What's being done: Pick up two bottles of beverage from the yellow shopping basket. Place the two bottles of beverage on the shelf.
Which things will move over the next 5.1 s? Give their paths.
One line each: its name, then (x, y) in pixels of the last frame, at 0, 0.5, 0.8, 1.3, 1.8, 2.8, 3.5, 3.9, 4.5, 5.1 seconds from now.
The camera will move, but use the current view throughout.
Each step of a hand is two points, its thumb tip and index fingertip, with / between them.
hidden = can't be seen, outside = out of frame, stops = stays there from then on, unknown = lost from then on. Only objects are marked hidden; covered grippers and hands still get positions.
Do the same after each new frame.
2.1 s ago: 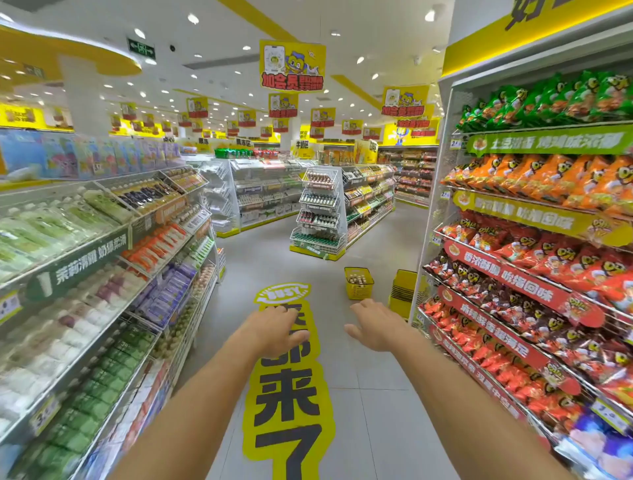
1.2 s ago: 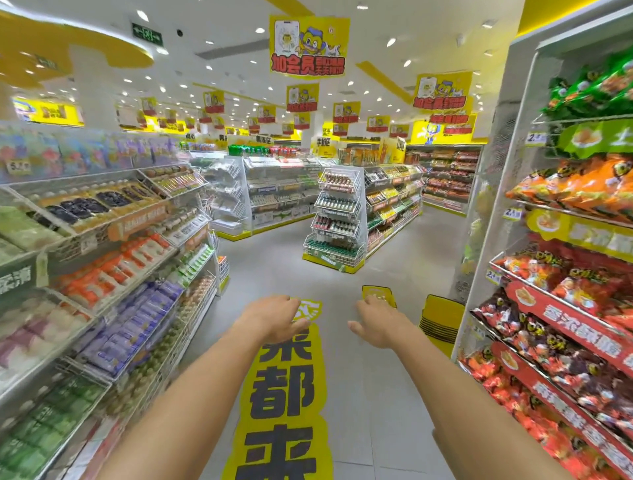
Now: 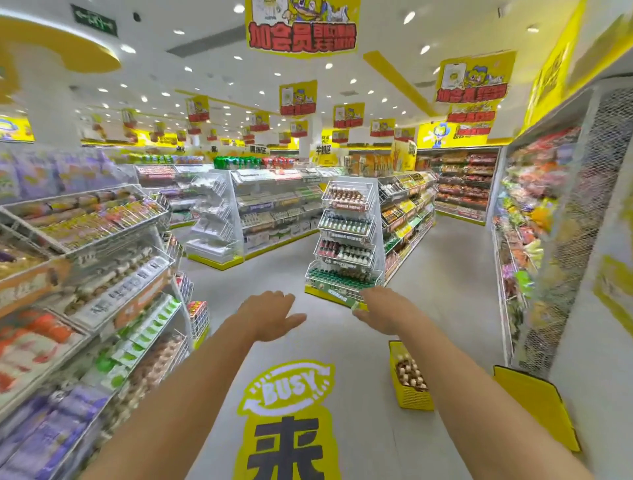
brown Nescafe coffee bottle: hidden hidden hidden hidden hidden (415, 339) (415, 339) (418, 360) (424, 307) (396, 217)
brown Nescafe coffee bottle: hidden hidden hidden hidden hidden (421, 356) (421, 356) (422, 371) (432, 313) (404, 218)
left hand: (302, 316)/(287, 304) (303, 263)/(293, 260) (305, 243)/(298, 242) (313, 226)/(306, 226) (334, 219)/(329, 219) (423, 250)/(429, 252) (412, 322)/(412, 324) (418, 361)/(419, 361) (426, 308)/(426, 307) (398, 216)/(395, 215)
right hand: (355, 309)/(365, 297) (339, 269)/(348, 264) (336, 246)/(345, 242) (335, 231)/(341, 230) (351, 222)/(356, 221) (433, 264)/(442, 269) (415, 337)/(417, 344) (423, 370)/(425, 377) (434, 312)/(437, 317) (406, 214)/(408, 216)

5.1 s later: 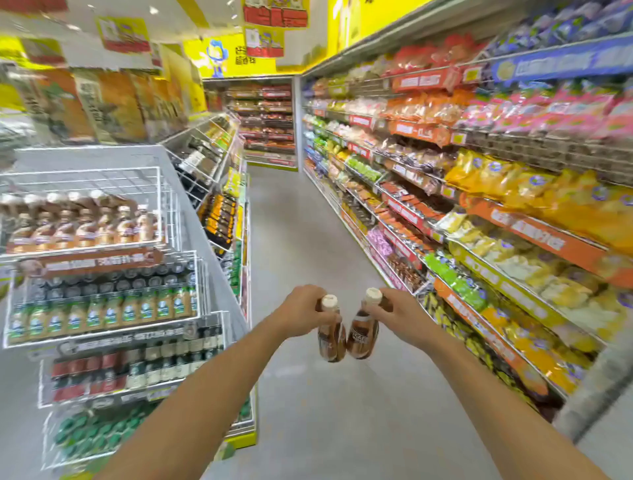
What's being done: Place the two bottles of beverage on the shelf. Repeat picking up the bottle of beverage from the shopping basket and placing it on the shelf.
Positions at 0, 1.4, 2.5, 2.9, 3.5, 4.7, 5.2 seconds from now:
brown Nescafe coffee bottle: (331, 330) (89, 220) (100, 224) (98, 228) (95, 228) hidden hidden
brown Nescafe coffee bottle: (364, 326) (113, 219) (147, 226) (164, 231) (154, 229) hidden hidden
left hand: (338, 318)/(320, 317) (97, 202)/(88, 207) (111, 207)/(89, 208) (108, 211)/(89, 213) (103, 203)/(86, 212) (443, 405)/(428, 382) (614, 465)/(565, 435)
right hand: (364, 303)/(375, 313) (102, 197)/(104, 201) (131, 208)/(138, 208) (147, 211)/(161, 207) (127, 200)/(144, 195) (517, 448)/(577, 446) outside

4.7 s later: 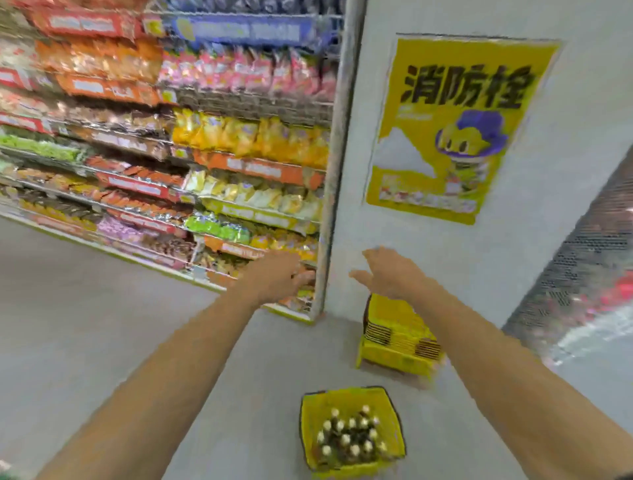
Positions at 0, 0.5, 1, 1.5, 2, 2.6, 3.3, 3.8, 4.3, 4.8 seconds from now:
brown Nescafe coffee bottle: (327, 430) (327, 430) (327, 430) (327, 430) (331, 429) (321, 389) (165, 363) outside hidden hidden
brown Nescafe coffee bottle: (335, 417) (335, 417) (335, 417) (335, 417) (338, 417) (335, 375) (197, 329) outside outside outside
left hand: (316, 273)/(295, 275) (367, 260)/(348, 263) (356, 348)/(339, 352) (350, 417)/(338, 422) (335, 431)/(327, 425) (320, 392)/(316, 388) (149, 355)/(134, 370) outside unknown
right hand: (350, 269)/(362, 254) (395, 256)/(402, 246) (379, 341)/(381, 336) (371, 415)/(374, 412) (335, 416)/(337, 411) (331, 372)/(333, 368) (164, 319)/(180, 310) outside unknown

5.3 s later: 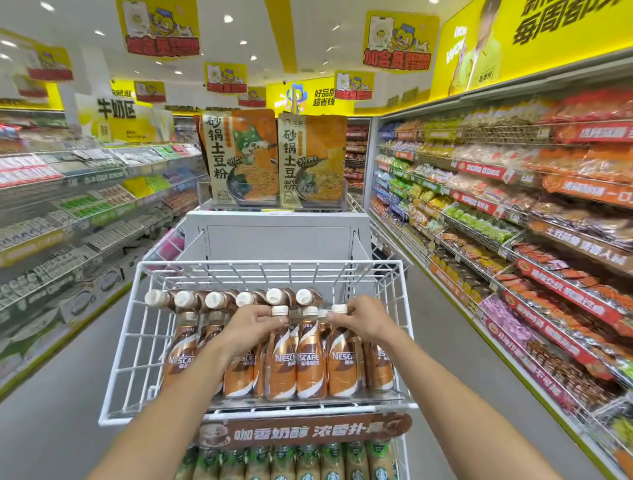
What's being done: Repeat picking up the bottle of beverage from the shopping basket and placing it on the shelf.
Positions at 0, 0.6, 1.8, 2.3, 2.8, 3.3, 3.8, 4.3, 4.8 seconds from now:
left hand: (291, 320)/(284, 327) (290, 317)/(283, 327) outside unknown
right hand: (326, 316)/(352, 324) (326, 318)/(349, 330) outside unknown

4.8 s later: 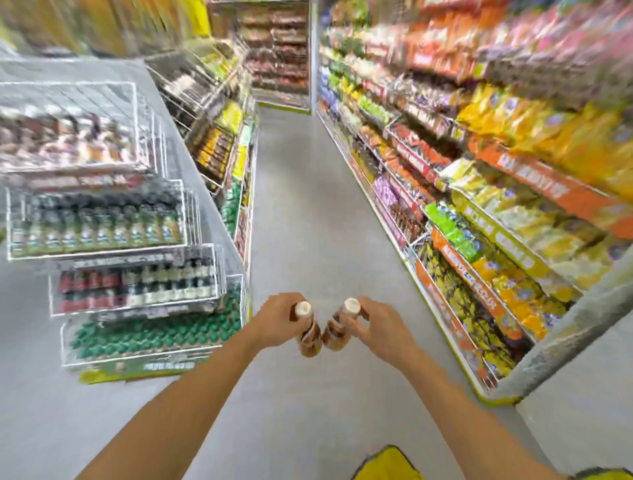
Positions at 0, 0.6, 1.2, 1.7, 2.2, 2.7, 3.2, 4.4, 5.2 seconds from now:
brown Nescafe coffee bottle: (308, 330) (55, 227) (15, 135) (11, 126) (25, 139) (37, 147) (22, 137) hidden hidden
brown Nescafe coffee bottle: (340, 326) (94, 224) (72, 134) (101, 129) (106, 136) (121, 144) (116, 140) hidden hidden
left hand: (304, 323)/(304, 321) (63, 204)/(63, 197) (21, 120)/(15, 107) (10, 113)/(10, 105) (33, 121)/(34, 122) (39, 123)/(38, 135) (25, 122)/(24, 134) (296, 320)/(305, 303) (441, 460)/(434, 438)
right hand: (346, 318)/(354, 320) (91, 199)/(94, 206) (69, 111)/(68, 115) (97, 109)/(100, 117) (98, 118)/(107, 124) (109, 120)/(130, 124) (103, 116)/(119, 121) (379, 395)/(437, 394) outside

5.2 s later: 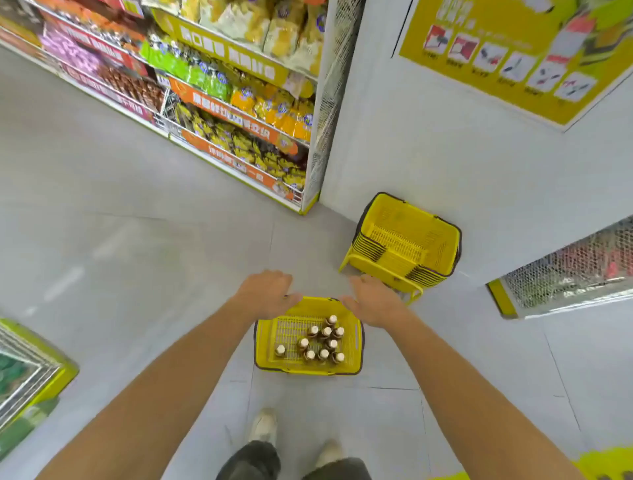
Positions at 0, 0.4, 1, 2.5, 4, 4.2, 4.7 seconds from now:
brown Nescafe coffee bottle: (281, 351) (281, 351) (282, 352) outside hidden hidden hidden
brown Nescafe coffee bottle: (314, 333) (314, 333) (312, 333) outside hidden hidden hidden
left hand: (300, 292)/(287, 280) (295, 347)/(280, 348) (290, 350)/(281, 347) outside unknown
right hand: (343, 295)/(353, 283) (341, 342)/(346, 334) (310, 336)/(311, 325) outside unknown

